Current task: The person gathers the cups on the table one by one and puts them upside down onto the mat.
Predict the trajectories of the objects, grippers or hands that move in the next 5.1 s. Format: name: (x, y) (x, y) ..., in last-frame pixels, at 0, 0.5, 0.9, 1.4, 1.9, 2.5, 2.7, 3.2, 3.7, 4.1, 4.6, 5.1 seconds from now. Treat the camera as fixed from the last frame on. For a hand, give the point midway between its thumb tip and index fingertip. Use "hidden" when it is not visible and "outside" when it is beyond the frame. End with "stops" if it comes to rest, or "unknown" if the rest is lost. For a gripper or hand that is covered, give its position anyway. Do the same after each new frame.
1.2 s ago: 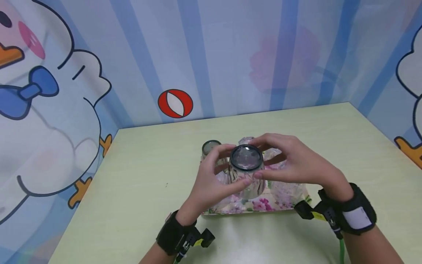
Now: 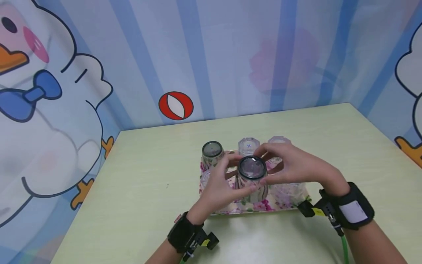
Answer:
dark tinted glass cup: (253, 177) (253, 180) (253, 182) (253, 183) stops
left hand: (246, 168) (247, 171) (249, 173) (249, 175) (249, 177) (248, 179) (248, 179) (249, 179) (248, 178) (248, 176) stops
right hand: (252, 167) (253, 170) (254, 173) (253, 175) stops

